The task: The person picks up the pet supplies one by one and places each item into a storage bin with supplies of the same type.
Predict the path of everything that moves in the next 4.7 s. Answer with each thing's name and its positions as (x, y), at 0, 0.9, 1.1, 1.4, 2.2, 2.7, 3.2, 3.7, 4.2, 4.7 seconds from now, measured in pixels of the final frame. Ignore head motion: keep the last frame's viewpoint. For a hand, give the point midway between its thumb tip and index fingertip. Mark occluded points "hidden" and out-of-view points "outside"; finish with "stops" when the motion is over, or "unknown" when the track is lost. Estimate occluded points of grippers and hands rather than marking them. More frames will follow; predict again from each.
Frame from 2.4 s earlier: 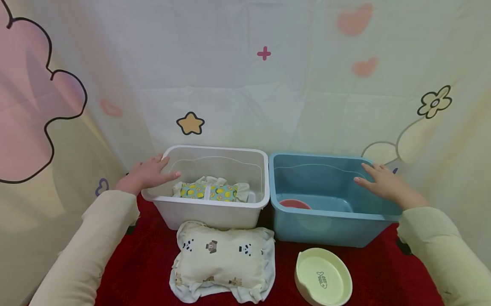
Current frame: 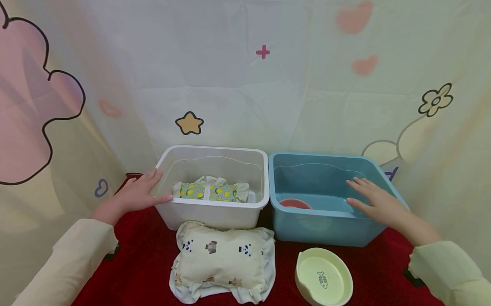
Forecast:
right hand: (342, 189) (336, 198) (334, 200) (332, 203) (327, 216) (326, 220) (324, 222) (323, 231) (321, 238) (320, 241)

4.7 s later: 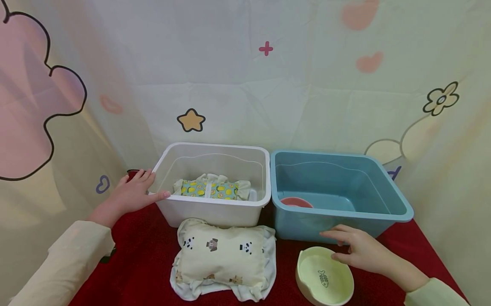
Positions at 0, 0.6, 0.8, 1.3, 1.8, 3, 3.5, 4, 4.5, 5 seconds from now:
right hand: (322, 240) (323, 244) (324, 245) (326, 245) (326, 245) (327, 247) (326, 249) stops

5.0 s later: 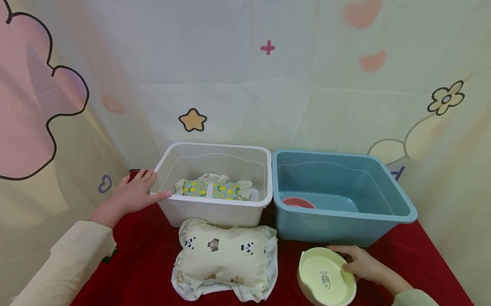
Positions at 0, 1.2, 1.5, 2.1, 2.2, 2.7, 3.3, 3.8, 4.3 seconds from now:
pale yellow pet bowl with fish print: (327, 277) (327, 277) (327, 277) (329, 277) (329, 276) (332, 275) (333, 275) (335, 274) (336, 272)
right hand: (330, 252) (332, 252) (331, 252) (331, 250) (331, 249) (332, 247) (331, 246) (330, 245) (330, 241)

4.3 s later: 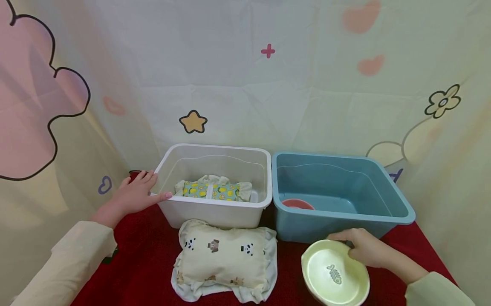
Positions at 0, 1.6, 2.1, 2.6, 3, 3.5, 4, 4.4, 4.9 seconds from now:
pale yellow pet bowl with fish print: (335, 273) (342, 265) (346, 260) (348, 256) (349, 250) (350, 243) (350, 235) (350, 229) (351, 224)
right hand: (329, 242) (334, 228) (336, 223) (338, 218) (341, 211) (342, 206) (343, 199) (343, 194) (344, 191)

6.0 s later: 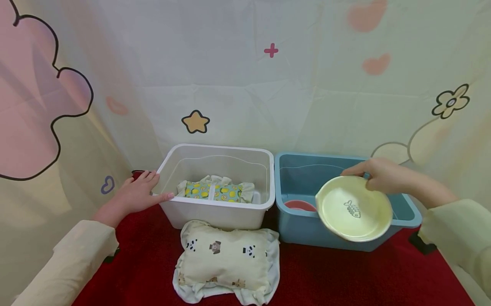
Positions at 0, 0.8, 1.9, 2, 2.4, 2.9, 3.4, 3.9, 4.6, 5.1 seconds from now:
pale yellow pet bowl with fish print: (354, 208) (350, 200) (347, 187) (346, 186) (345, 182) (343, 180) stops
right hand: (349, 179) (348, 173) (345, 164) (344, 163) (344, 161) (343, 159) stops

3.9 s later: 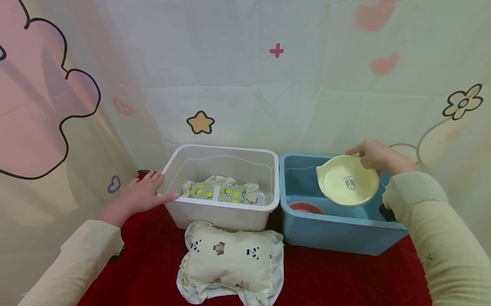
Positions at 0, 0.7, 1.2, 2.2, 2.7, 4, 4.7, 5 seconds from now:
pale yellow pet bowl with fish print: (349, 181) (347, 181) (348, 180) (346, 182) (344, 184) (341, 192) (341, 194) (342, 196)
right hand: (350, 158) (349, 160) (350, 158) (348, 161) (347, 164) (348, 173) stops

